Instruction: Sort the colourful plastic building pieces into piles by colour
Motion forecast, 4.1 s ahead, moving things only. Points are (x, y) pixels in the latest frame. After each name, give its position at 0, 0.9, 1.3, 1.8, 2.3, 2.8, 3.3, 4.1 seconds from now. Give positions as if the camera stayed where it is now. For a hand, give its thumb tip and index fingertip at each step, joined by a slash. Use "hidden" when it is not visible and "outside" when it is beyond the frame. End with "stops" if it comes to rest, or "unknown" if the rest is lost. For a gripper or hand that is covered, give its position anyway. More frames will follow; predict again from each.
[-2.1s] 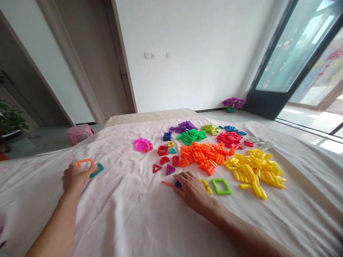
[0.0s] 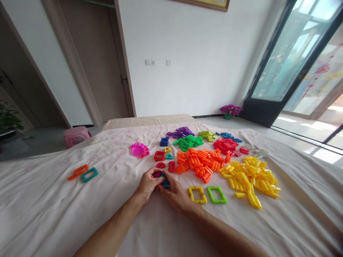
blue semicircle tile: (166, 183) (97, 164) (104, 160) stops
purple triangle tile: (160, 176) (90, 156) (96, 160) hidden hidden hidden hidden hidden
pink paw-shaped dish: (139, 150) (139, 150) (139, 150) (137, 146) (96, 145) (73, 164) stops
stack of red square tiles: (160, 156) (160, 156) (160, 156) (160, 156) (160, 156) (160, 156) (162, 155) (103, 164)
left hand: (165, 177)/(162, 172) (96, 158)/(94, 155) (129, 158)/(129, 153) (141, 155)/(142, 154) (99, 152)/(104, 145) (130, 158)/(131, 149) (163, 161)/(166, 150) (104, 167)/(108, 157)
right hand: (163, 190)/(160, 171) (163, 192)/(156, 187) (164, 192)/(156, 189) stops

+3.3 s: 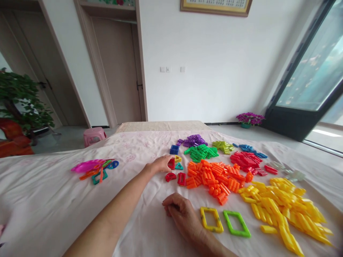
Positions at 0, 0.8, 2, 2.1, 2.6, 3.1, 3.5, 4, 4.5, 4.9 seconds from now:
stack of red square tiles: (171, 164) (112, 168) (107, 172) stops
stack of red-topped semicircle tiles: (170, 177) (170, 177) (170, 177) (170, 177) (170, 177) (170, 177) (170, 177) (164, 176) (157, 176) (127, 162)
stack of red rectangle tiles: (182, 179) (182, 179) (182, 179) (182, 179) (182, 179) (182, 179) (182, 179) (180, 181) (155, 177) (136, 173)
left hand: (171, 171)/(176, 159) (113, 171)/(118, 161) outside/(4, 213) outside/(1, 212) (16, 204)/(23, 195) unknown
right hand: (171, 209)/(163, 207) (170, 209)/(163, 208) (162, 210)/(162, 207) (163, 210)/(162, 207) (163, 212)/(159, 211) (173, 210)/(160, 206) (179, 206)/(168, 205) (181, 210)/(168, 210) stops

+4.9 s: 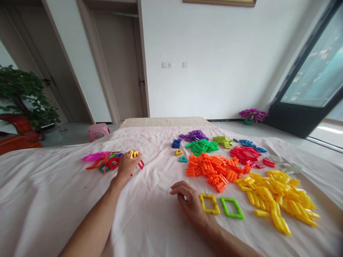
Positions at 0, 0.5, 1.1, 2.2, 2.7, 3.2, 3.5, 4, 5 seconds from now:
stack of red-topped semicircle tiles: (133, 154) (118, 167) (94, 187) stops
stack of red rectangle tiles: (141, 164) (122, 170) (94, 179) stops
lime green square tile: (232, 208) (232, 208) (230, 205) (204, 202) (160, 177) (143, 166) (143, 165) (142, 165) (148, 167)
yellow square tile: (210, 204) (210, 204) (210, 204) (203, 207) (161, 180) (144, 169) (144, 168) (144, 167) (149, 169)
yellow triangle tile: (179, 152) (179, 152) (179, 152) (179, 152) (179, 152) (176, 152) (178, 150) (178, 158) (149, 171)
teal triangle tile: (183, 159) (183, 159) (183, 159) (183, 159) (183, 159) (183, 159) (183, 159) (178, 162) (149, 174)
right hand: (181, 195)/(170, 195) (185, 189)/(178, 181) (239, 215)/(223, 198) (213, 214)/(197, 191) (158, 185)/(158, 165) (179, 155)/(175, 151) (181, 153)/(176, 150) (181, 161)/(177, 158) (152, 178)/(148, 176)

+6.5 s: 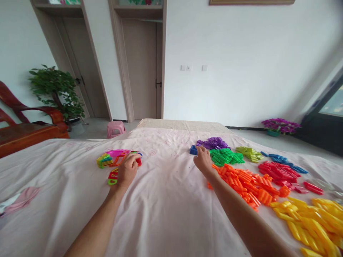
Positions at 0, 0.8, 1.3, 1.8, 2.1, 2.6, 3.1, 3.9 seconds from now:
stack of blue square tiles: (194, 150) (163, 164) (132, 154) (115, 159) stops
single blue square tile: hidden hidden (161, 176) (161, 176) (156, 170) (146, 164) stops
bunch of orange blocks: (244, 183) (244, 183) (244, 183) (244, 183) (244, 183) (241, 186) (237, 193) (142, 169)
left hand: (133, 162)/(140, 157) (155, 166)/(155, 159) (131, 154)/(129, 148) (136, 154)/(137, 148) (167, 176)/(169, 169) (211, 188)/(204, 165) (238, 221)/(227, 177) (144, 173)/(144, 161)
right hand: (198, 157)/(196, 147) (166, 170)/(163, 167) (184, 167)/(185, 159) (151, 204)/(147, 193) (176, 223)/(169, 209) (255, 178)/(255, 176) (232, 177)/(228, 173) unknown

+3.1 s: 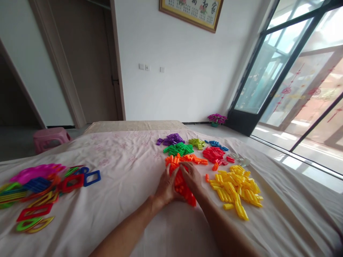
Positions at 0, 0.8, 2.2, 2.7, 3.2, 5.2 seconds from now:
bunch of orange blocks: (182, 180) (77, 187) (170, 169) (142, 166) (64, 180) (60, 209)
left hand: (187, 203)/(179, 167) (85, 191)/(84, 175) (170, 178)/(168, 159) (147, 168)/(144, 158) (72, 179)/(73, 163) (44, 182)/(54, 159)

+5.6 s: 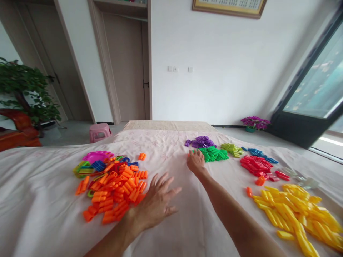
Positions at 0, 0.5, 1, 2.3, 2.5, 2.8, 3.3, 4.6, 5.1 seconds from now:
bunch of orange blocks: (115, 190) (110, 189) (100, 196) (119, 187) stops
bunch of yellow blocks: (296, 212) (296, 212) (296, 212) (295, 215) (294, 215) (286, 213) (235, 208) (123, 169) (117, 182)
left hand: (175, 208)/(181, 190) (149, 182)/(153, 182) (121, 168)/(124, 166) (146, 183)/(151, 176) (147, 183)/(151, 176) (155, 188)/(159, 183) (169, 202)/(175, 197) (131, 186)/(137, 177) (107, 175)/(111, 172)
right hand: (190, 157)/(190, 152) (178, 163)/(176, 160) (148, 162)/(150, 153) unknown

